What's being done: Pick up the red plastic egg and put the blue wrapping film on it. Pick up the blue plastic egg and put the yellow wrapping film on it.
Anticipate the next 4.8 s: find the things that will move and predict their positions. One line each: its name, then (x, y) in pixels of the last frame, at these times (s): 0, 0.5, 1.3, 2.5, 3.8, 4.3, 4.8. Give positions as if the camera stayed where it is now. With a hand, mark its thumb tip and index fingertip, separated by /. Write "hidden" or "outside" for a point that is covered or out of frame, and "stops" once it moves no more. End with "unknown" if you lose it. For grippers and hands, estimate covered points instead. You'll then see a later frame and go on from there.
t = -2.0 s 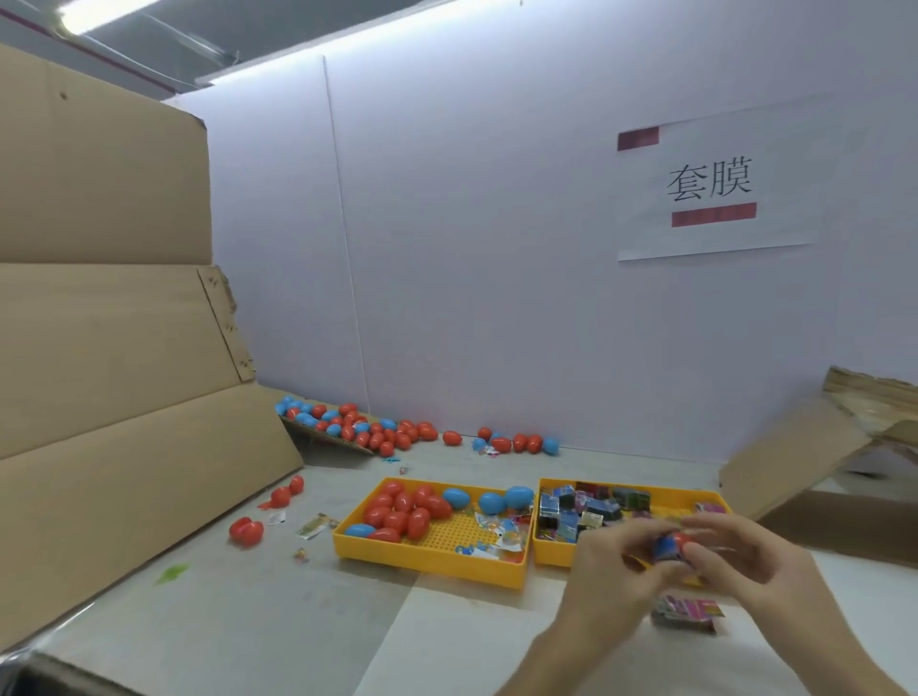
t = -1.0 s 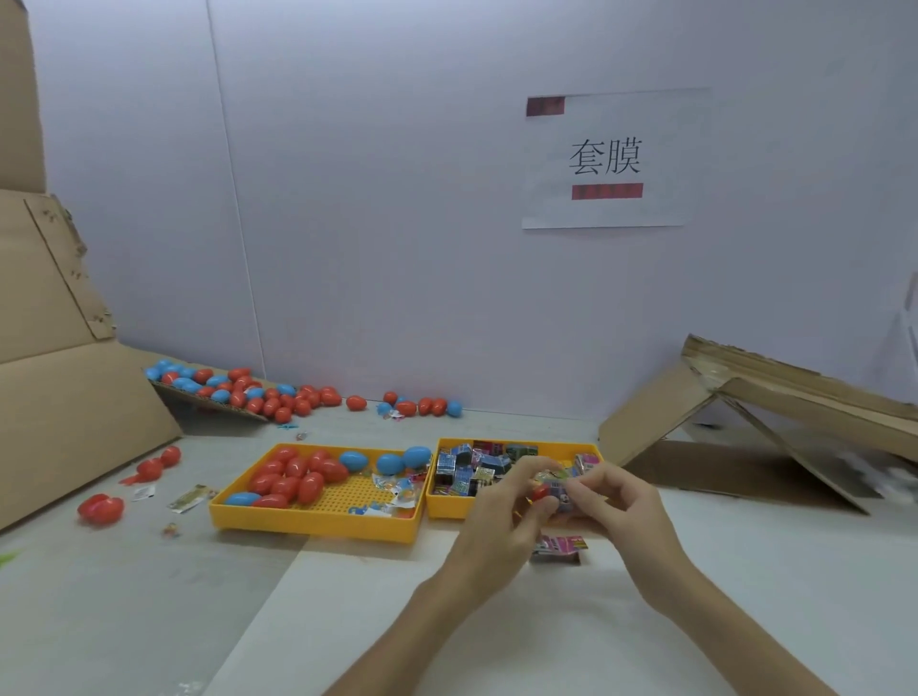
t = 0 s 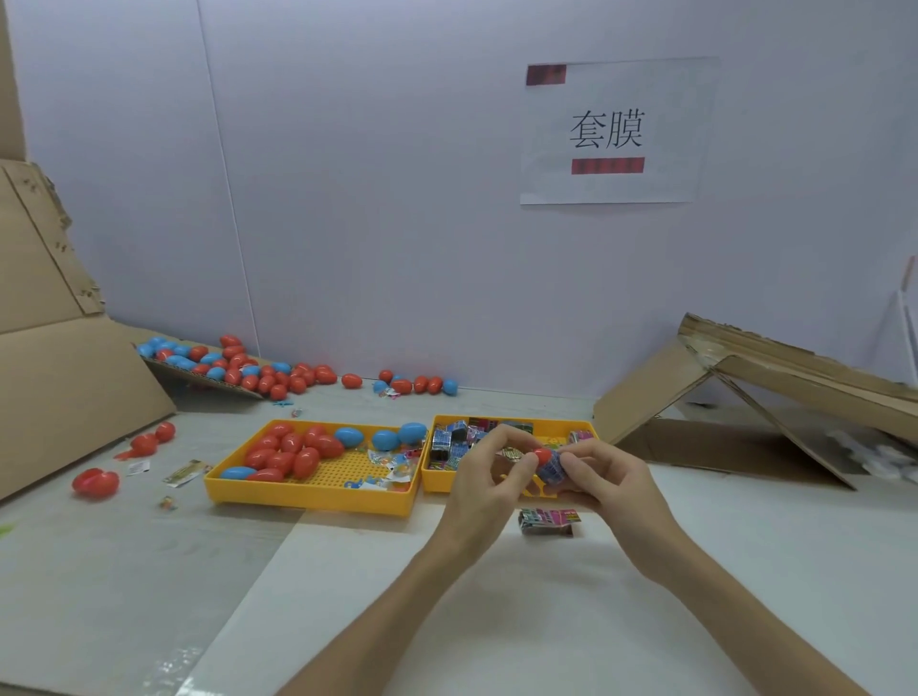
blue plastic egg: (412, 432) (412, 432) (412, 432) (412, 432) hidden (415, 448) (494, 480)
stack of printed wrapping films: (548, 521) (548, 521) (548, 521) (547, 522) (533, 528) stops
left hand: (537, 453)/(544, 451) (531, 446)/(534, 456) (535, 444)/(535, 467) (520, 475)/(532, 474) (431, 445)/(427, 437) (427, 446)/(424, 446) (511, 471)/(531, 480)
right hand: (563, 459)/(550, 461) (553, 465)/(553, 445) (550, 460)/(547, 446) (589, 529)/(555, 524) (555, 534)/(549, 530) (554, 538)/(548, 535) (560, 534)/(549, 529)

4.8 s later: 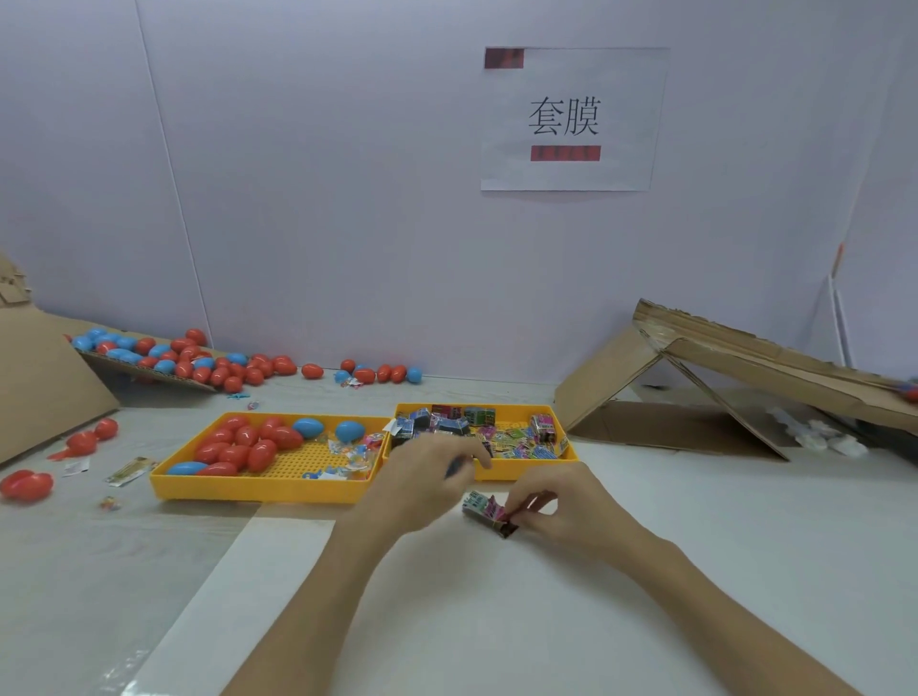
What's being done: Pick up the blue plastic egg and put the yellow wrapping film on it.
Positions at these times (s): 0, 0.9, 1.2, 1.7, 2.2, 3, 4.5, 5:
blue plastic egg: (455, 465) (456, 492) (439, 493) (448, 480) (450, 461) (449, 465) (461, 471) (472, 473)
stack of printed wrapping films: (489, 514) (502, 500) (478, 505) stops
pink wrapping film: hidden hidden (563, 443) (507, 466) (518, 455) hidden (523, 502) (523, 502)
left hand: (471, 456)/(491, 463) (493, 498)/(493, 480) (476, 503)/(476, 483) (497, 501)/(496, 460) (492, 464)/(493, 455) (482, 466)/(483, 460) (493, 462)/(501, 450) (504, 463)/(508, 454)
right hand: (519, 514)/(508, 510) (530, 485)/(522, 487) (581, 449)/(572, 448) (532, 469)/(525, 467) (531, 462)/(526, 462) (528, 466)/(527, 466) (511, 474)/(524, 463) (528, 460)/(528, 453)

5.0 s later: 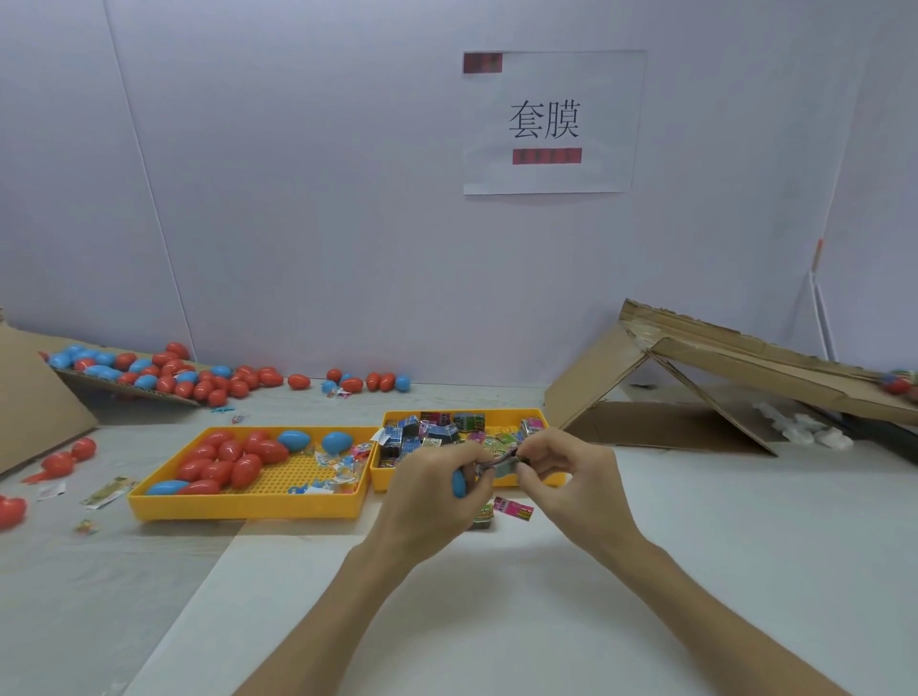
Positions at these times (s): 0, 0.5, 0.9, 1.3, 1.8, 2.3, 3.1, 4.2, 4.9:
blue plastic egg: (459, 482) (466, 485) (448, 476) (447, 479) (455, 486) (440, 479) hidden (372, 516) (372, 516)
stack of printed wrapping films: (480, 517) (480, 517) (480, 517) (480, 517) (480, 517) (480, 517) (465, 522) (475, 537) (471, 550)
left hand: (493, 470)/(497, 461) (499, 477)/(501, 477) (482, 463)/(484, 461) (482, 465)/(486, 460) (495, 473)/(498, 465) (482, 466)/(487, 450) (468, 497)/(475, 477) (477, 538)/(480, 520) (475, 568)/(474, 491)
right hand: (517, 466)/(516, 460) (529, 470)/(530, 459) (554, 473)/(539, 469) (514, 471)/(508, 450) (510, 470)/(509, 466) (506, 477)/(508, 475) (479, 519)/(476, 515) (477, 527)/(476, 517) (482, 557)/(479, 540)

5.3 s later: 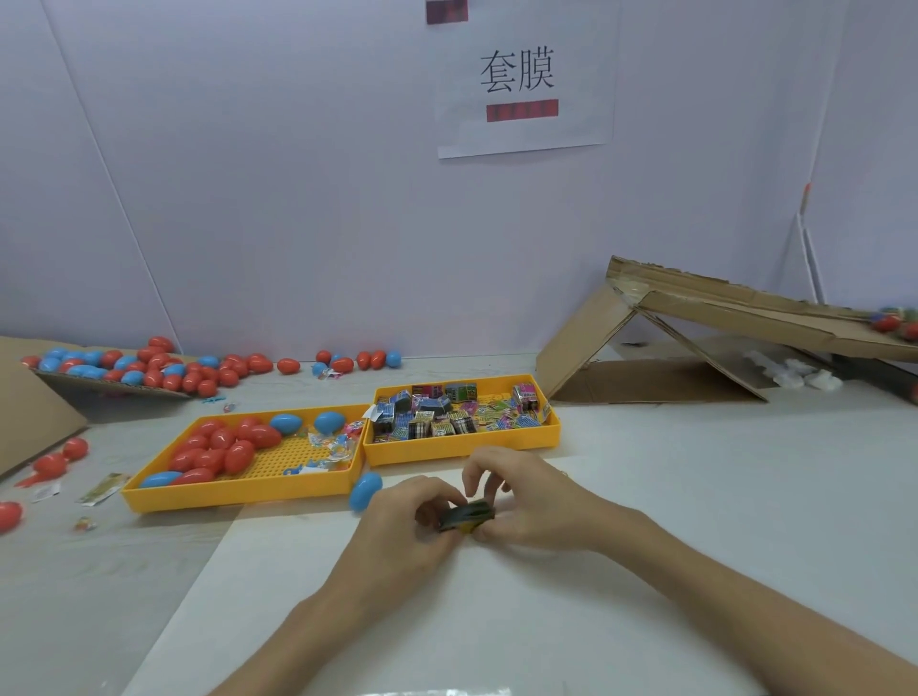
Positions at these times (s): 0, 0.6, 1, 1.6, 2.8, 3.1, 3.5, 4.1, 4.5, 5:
stack of printed wrapping films: (465, 515) (460, 513) (461, 518) (453, 516) (454, 513) (455, 513) (455, 514) (455, 496) stops
left hand: (460, 527)/(467, 505) (459, 527)/(464, 489) (454, 528)/(466, 507) (453, 525)/(463, 508) (455, 523)/(454, 491) (458, 523)/(461, 501) (461, 520)/(465, 510) (456, 510)/(463, 490) (456, 506)/(463, 477) (457, 504)/(461, 474)
right hand: (471, 524)/(469, 492) (467, 523)/(463, 486) (481, 494)/(475, 494) (463, 521)/(461, 500) (470, 514)/(467, 502) (472, 517)/(467, 502) (469, 523)/(459, 497) (551, 468)/(547, 467) (554, 470)/(557, 473) (551, 457)/(548, 462)

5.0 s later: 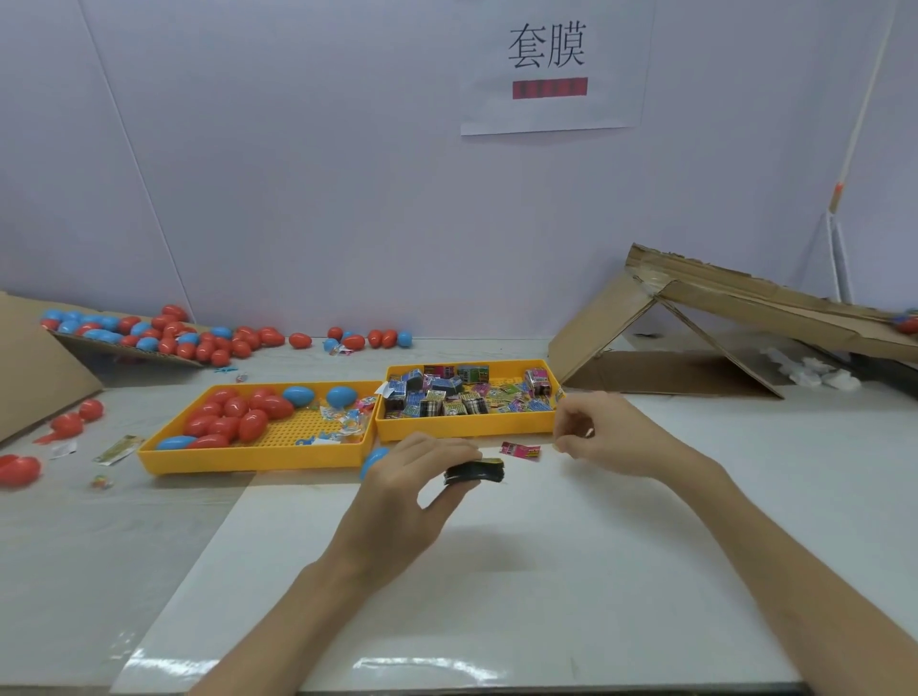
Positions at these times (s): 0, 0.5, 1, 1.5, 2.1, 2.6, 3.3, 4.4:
left hand: (469, 481)/(475, 451) (466, 469)/(468, 439) (471, 474)/(478, 446) (460, 459)/(470, 450) (467, 481)/(475, 464) (457, 473)/(466, 464) (452, 460)/(465, 458) (460, 475)/(470, 459)
right hand: (563, 442)/(561, 446) (530, 451)/(512, 456) (470, 466)/(476, 451) (474, 483)/(475, 439) (477, 478)/(475, 446) (480, 489)/(474, 445) (480, 484)/(471, 429) (479, 483)/(470, 448)

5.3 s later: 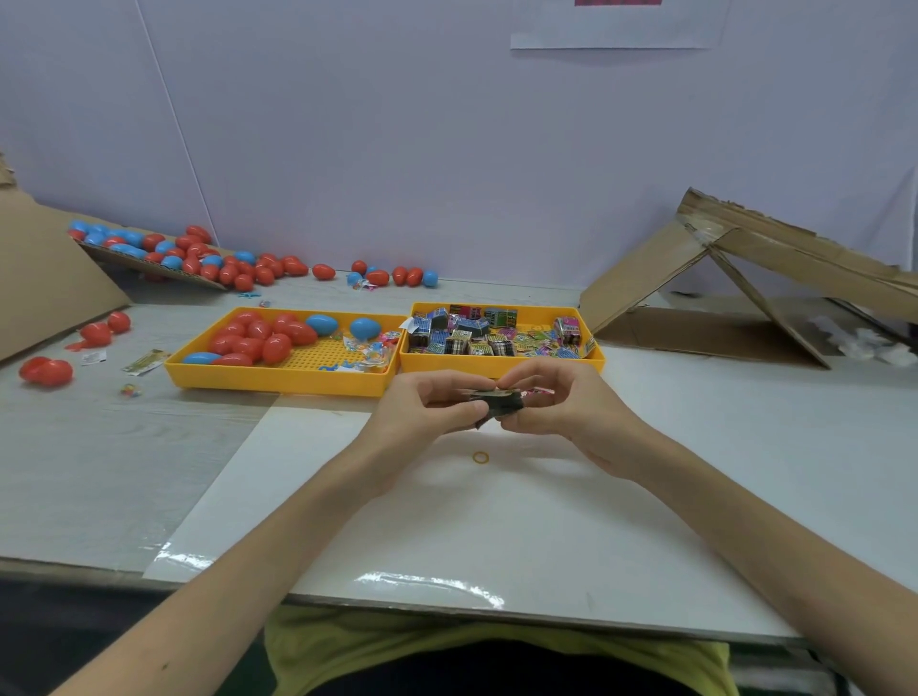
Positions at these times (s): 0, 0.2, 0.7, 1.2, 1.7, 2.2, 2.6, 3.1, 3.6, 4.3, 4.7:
stack of printed wrapping films: (498, 405) (491, 399) (495, 392) (491, 387) (482, 388) (470, 373) (488, 381) (487, 380) (483, 381) (488, 386) (491, 389)
yellow wrapping film: hidden (493, 419) (492, 421) (503, 393) (498, 397) (482, 411) hidden hidden hidden hidden hidden
left hand: (482, 406)/(493, 384) (483, 404)/(492, 383) (482, 389)/(493, 382) (480, 388)/(505, 381) (465, 396)/(490, 396) (453, 386)/(469, 377) (469, 389)/(497, 375) (472, 385)/(497, 372) (466, 381)/(486, 372) (477, 384)/(497, 371) (480, 384)/(499, 371)
right hand: (502, 424)/(499, 388) (501, 418)/(498, 382) (500, 409)/(504, 378) (507, 382)/(515, 360) (503, 383)/(516, 375) (490, 403)/(505, 393) (495, 391)/(523, 377) (501, 394)/(519, 388) (495, 400)/(513, 398) (508, 395)/(516, 390) (504, 392)/(520, 385)

